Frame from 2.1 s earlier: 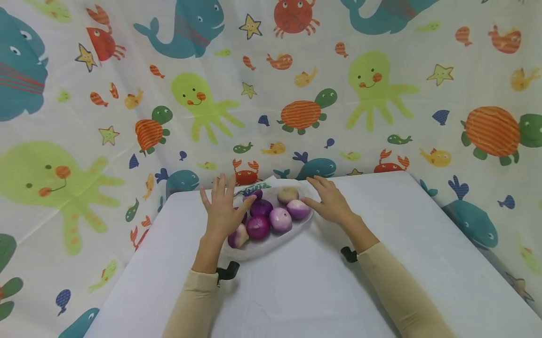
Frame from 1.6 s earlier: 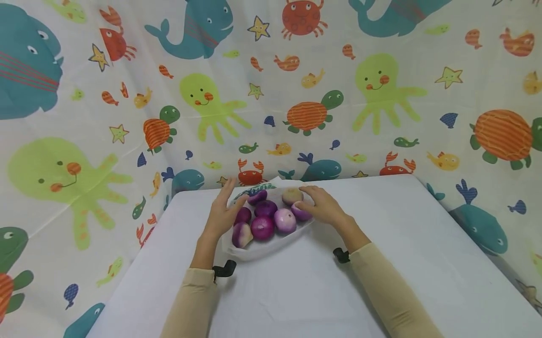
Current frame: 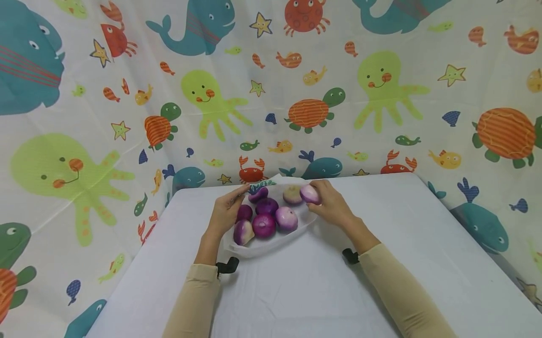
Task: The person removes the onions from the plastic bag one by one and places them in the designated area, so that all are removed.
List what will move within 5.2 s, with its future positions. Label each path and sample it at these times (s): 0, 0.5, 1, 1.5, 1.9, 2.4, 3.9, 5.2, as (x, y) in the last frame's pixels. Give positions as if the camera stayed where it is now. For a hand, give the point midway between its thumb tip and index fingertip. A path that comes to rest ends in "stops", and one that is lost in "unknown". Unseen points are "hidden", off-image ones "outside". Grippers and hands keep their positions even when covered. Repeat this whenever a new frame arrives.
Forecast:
purple and white onion: (311, 194) (322, 189) (341, 185) (363, 183) (373, 185) (391, 187) (406, 191) (407, 194)
right hand: (304, 195) (315, 188) (334, 185) (357, 182) (369, 184) (387, 185) (405, 188) (322, 182)

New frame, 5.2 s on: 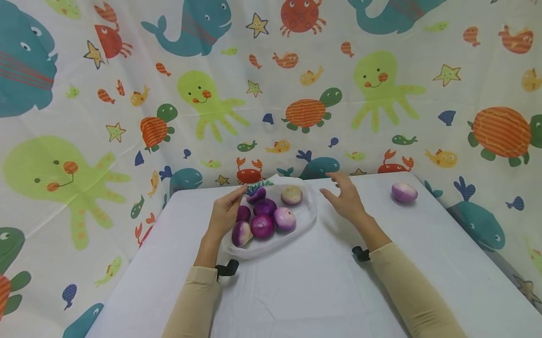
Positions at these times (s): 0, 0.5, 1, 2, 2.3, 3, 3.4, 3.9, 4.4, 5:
pale lilac onion: (285, 220) (285, 220) (285, 220) (284, 220) (283, 221) (289, 210) (298, 200) (309, 192) (325, 186) (350, 183)
right hand: (320, 182) (299, 193) (281, 209) (276, 223) (276, 224) (278, 211) (288, 202) (300, 192) (316, 185) (343, 182)

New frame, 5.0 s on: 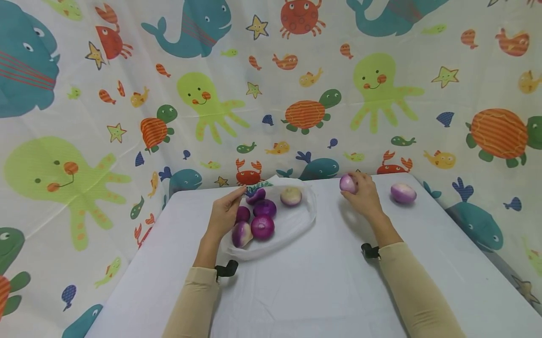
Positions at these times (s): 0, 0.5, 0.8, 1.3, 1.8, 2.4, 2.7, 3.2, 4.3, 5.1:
pale lilac onion: (349, 184) (361, 186) (365, 188) (370, 191) (370, 193) (373, 193) stops
right hand: (342, 183) (355, 183) (360, 184) (365, 189) (365, 191) (369, 190) (371, 190) (364, 186) (321, 182) (293, 199)

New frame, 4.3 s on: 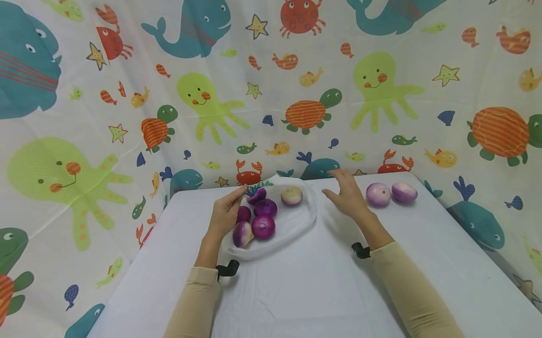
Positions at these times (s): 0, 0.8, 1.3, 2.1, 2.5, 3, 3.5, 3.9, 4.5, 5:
cream-topped onion: (291, 195) (291, 195) (291, 195) (288, 197) (288, 198) (287, 199) (287, 204) (286, 205) (290, 203) (297, 197)
right hand: (321, 181) (294, 199) (284, 201) (278, 203) (279, 204) (279, 208) (280, 204) (279, 208) (282, 205) (289, 199)

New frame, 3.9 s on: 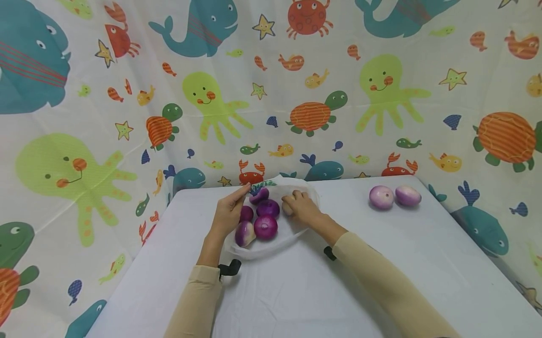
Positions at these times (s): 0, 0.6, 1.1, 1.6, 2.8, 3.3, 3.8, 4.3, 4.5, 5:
cream-topped onion: (289, 206) (293, 204) (300, 198) (314, 189) (339, 187) (346, 188) (349, 193) (352, 197) stops
right hand: (282, 208) (285, 206) (292, 200) (307, 190) (333, 186) (339, 187) (343, 191) (346, 195) stops

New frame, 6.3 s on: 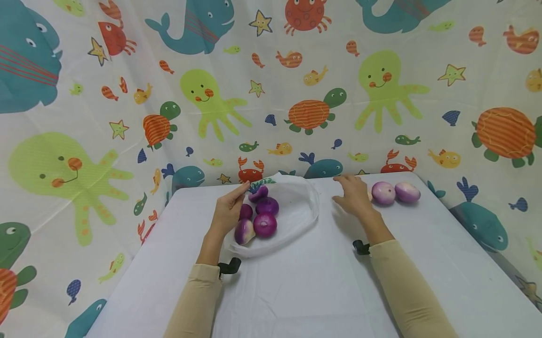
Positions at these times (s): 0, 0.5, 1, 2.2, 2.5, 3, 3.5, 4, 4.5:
right hand: (330, 188) (302, 192) (280, 205) (263, 223) (259, 224) (257, 228) (259, 231) (259, 228) (263, 218)

